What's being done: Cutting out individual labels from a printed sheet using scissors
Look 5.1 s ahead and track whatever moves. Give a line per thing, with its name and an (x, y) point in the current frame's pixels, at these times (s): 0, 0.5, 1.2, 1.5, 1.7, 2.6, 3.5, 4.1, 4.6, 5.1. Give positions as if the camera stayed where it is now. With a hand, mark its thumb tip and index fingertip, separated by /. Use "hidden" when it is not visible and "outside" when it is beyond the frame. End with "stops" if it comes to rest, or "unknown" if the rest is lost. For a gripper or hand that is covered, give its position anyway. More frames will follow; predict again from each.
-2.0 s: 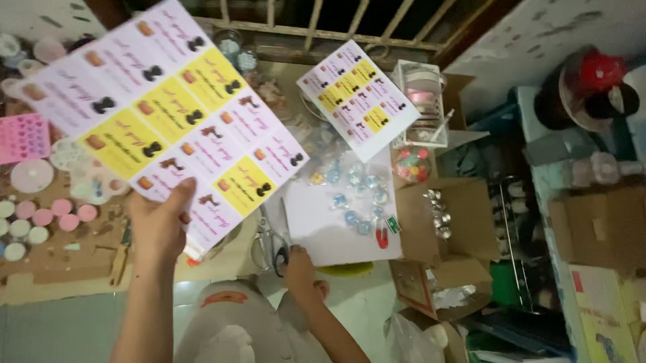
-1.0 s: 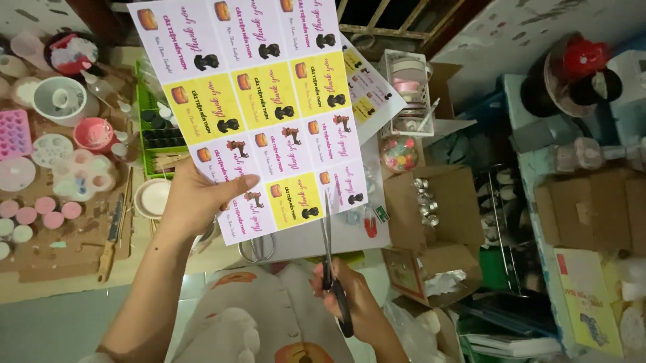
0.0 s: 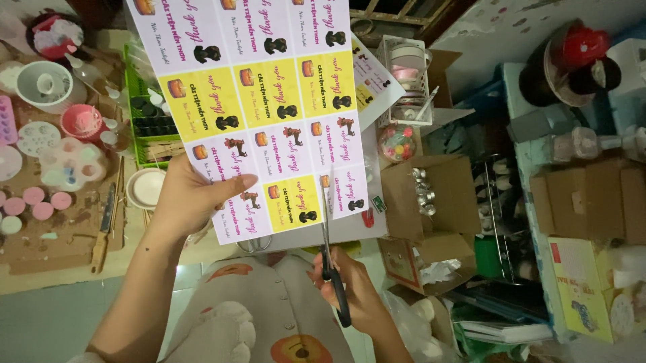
black-handled scissors: (330, 264) (329, 265) (327, 265) (327, 266) (326, 265) (330, 266) (336, 290) (332, 293) (332, 297) (336, 285)
pink and yellow label sheet: (264, 113) (263, 116) (261, 117) (261, 119) (260, 119) (263, 118) (290, 154) (292, 153) (292, 157) (301, 175)
left hand: (245, 185)/(240, 163) (243, 187)/(238, 168) (241, 189)/(235, 169) (240, 192)/(235, 170) (239, 192)/(234, 172) (241, 195)/(235, 179) (255, 217)/(255, 204) (255, 219)/(253, 202) (252, 222)/(253, 206) (260, 234)/(263, 217)
right hand: (316, 283)/(317, 270) (315, 282)/(315, 266) (313, 281)/(313, 268) (311, 288)/(316, 277) (309, 290)/(318, 282) (319, 296)/(323, 286) (315, 277)/(309, 267) (313, 274)/(313, 265) (314, 282)/(315, 268) (315, 261)/(307, 254)

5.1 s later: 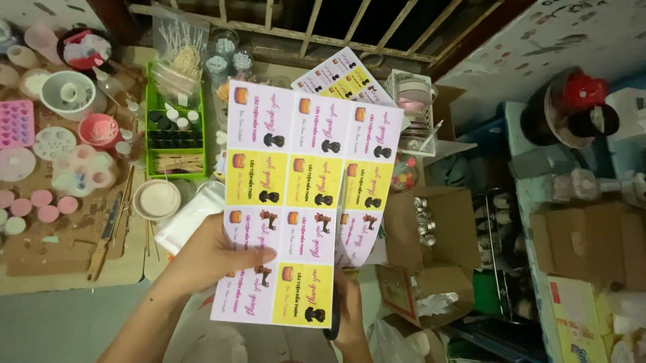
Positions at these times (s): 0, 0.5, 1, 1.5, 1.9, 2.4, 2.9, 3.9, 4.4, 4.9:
pink and yellow label sheet: (307, 202) (303, 202) (303, 208) (302, 210) (306, 224) (305, 225) (302, 224) (293, 231) (280, 227) (279, 214)
left hand: (263, 259)/(267, 242) (260, 260)/(262, 242) (257, 265)/(261, 247) (259, 266)/(263, 245) (265, 276)/(270, 262) (263, 278)/(269, 261) (261, 278)/(266, 259) (261, 282)/(268, 269) (260, 275)/(264, 262) (264, 259)/(268, 249)
right hand: (315, 289)/(307, 281) (299, 303)/(305, 270) (305, 295)/(307, 277) (310, 292)/(309, 284) (312, 282)/(306, 262) (308, 280)/(311, 255) (307, 282)/(312, 256) (314, 265)/(309, 255) (311, 257)/(309, 260) (306, 241)/(302, 233)

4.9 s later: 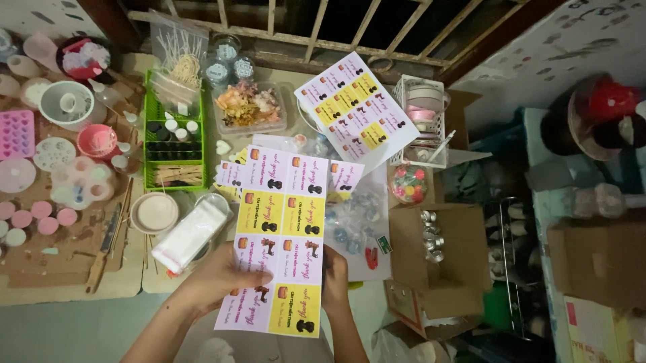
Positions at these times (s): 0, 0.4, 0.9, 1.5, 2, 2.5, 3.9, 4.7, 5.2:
black-handled scissors: hidden hidden hidden (326, 290) (304, 335) (309, 343) (309, 334) stops
pink and yellow label sheet: (280, 235) (278, 225) (274, 223) (224, 165) (266, 179) (276, 185) (278, 178) (283, 182) (286, 185)
left hand: (263, 284)/(268, 271) (265, 266)/(269, 255) (261, 263)/(264, 254) (239, 222)/(236, 203) (268, 249)/(265, 224) (272, 257)/(268, 227) (271, 259)/(268, 226) (273, 263)/(270, 231) (275, 249)/(271, 238)
right hand: (309, 261)/(304, 252) (310, 245)/(304, 242) (308, 245)/(303, 243) (324, 303)/(315, 306) (294, 360)/(291, 353) outside outside/(301, 359) stops

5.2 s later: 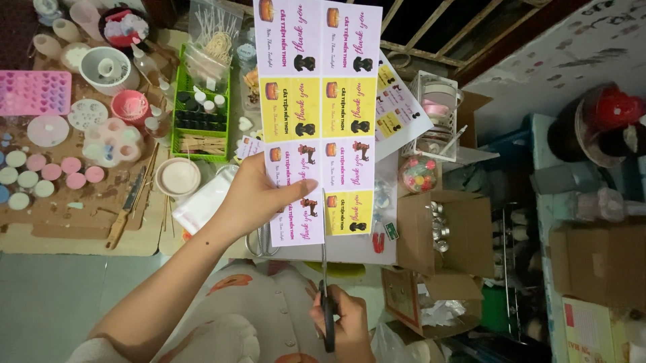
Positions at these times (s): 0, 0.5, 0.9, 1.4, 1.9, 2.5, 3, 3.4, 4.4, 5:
black-handled scissors: (325, 286) (330, 294) (331, 303) (330, 306) (334, 306) (346, 323) (341, 327) (337, 328) (336, 331) (338, 318)
pink and yellow label sheet: (320, 131) (334, 148) (336, 160) (335, 161) (335, 167) (334, 198) (334, 200) (334, 202) (329, 211) (331, 221)
left hand: (306, 188)/(301, 180) (315, 202)/(314, 191) (319, 216)/(315, 186) (315, 219)/(315, 187) (318, 223)/(317, 197) (315, 203)/(320, 192) (312, 209)/(316, 196) (311, 210)/(315, 198) (319, 198)/(321, 192) (327, 215)/(324, 212)
right hand: (310, 311)/(317, 305) (315, 300)/(314, 299) (313, 300)/(313, 297) (312, 302)/(315, 298) (316, 305)/(321, 298) (326, 306)/(323, 291) (321, 310)/(322, 285) (318, 313)/(319, 292) (312, 310)/(307, 288) (314, 299)/(306, 269)

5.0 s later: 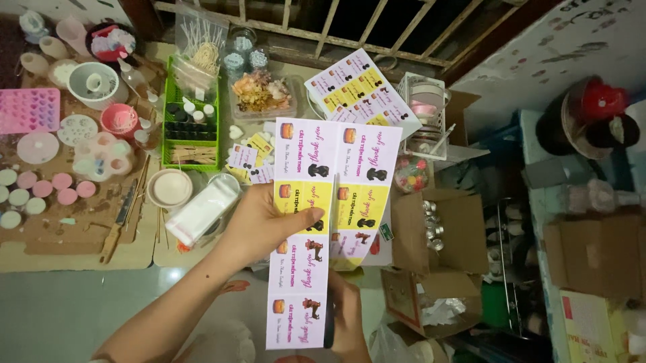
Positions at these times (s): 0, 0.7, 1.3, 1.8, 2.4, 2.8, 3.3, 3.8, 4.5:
black-handled scissors: (330, 321) (356, 319) (374, 317) (371, 321) (362, 318) (368, 324) (366, 327) hidden hidden
pink and yellow label sheet: (318, 224) (316, 228) (320, 242) (320, 247) (315, 257) (316, 259) (317, 276) (317, 286) (315, 293)
left hand: (313, 219)/(311, 216) (311, 220)/(311, 213) (291, 195)/(325, 175) (294, 210)/(333, 202) (295, 214)/(337, 210) (294, 208)/(332, 199) (303, 225)/(342, 217) (303, 227)/(344, 222) (304, 233)/(344, 226)
right hand: (306, 302)/(297, 274) (299, 315)/(303, 280) (355, 313)/(349, 297) (346, 322)/(348, 302) (343, 317)/(335, 299) (344, 323)/(345, 310) (340, 317)/(341, 306) (336, 321)/(337, 312) (334, 320)/(350, 312)

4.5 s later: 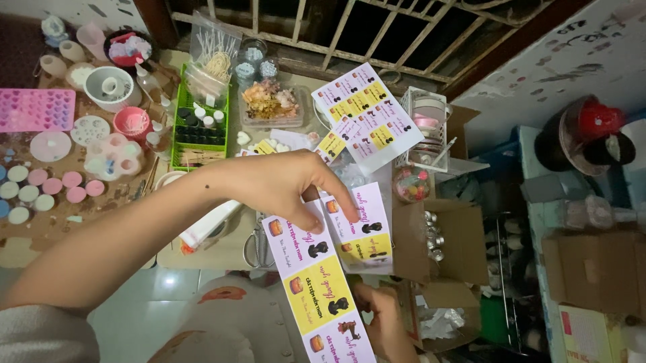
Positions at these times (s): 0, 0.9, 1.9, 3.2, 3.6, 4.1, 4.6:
black-handled scissors: hidden (345, 264) (323, 260) stops
pink and yellow label sheet: (319, 290) (225, 187) (271, 208) (270, 258) (271, 266) (277, 250) (273, 243)
label strip with a yellow end: (363, 234) (248, 156) (291, 214) (266, 259) (267, 268) (277, 250) (273, 243)
left hand: (309, 232)/(348, 226) (189, 155)/(217, 130) (251, 142)/(256, 138) (304, 242)/(319, 252) (307, 253)/(323, 265) (300, 235)/(303, 234) (290, 223)/(288, 229)
right hand: (335, 323)/(351, 315) (335, 272)/(344, 285) (303, 205)/(301, 189) (328, 200)/(325, 195) (339, 211)/(336, 205) (353, 207)/(353, 201) (354, 216)/(347, 201)

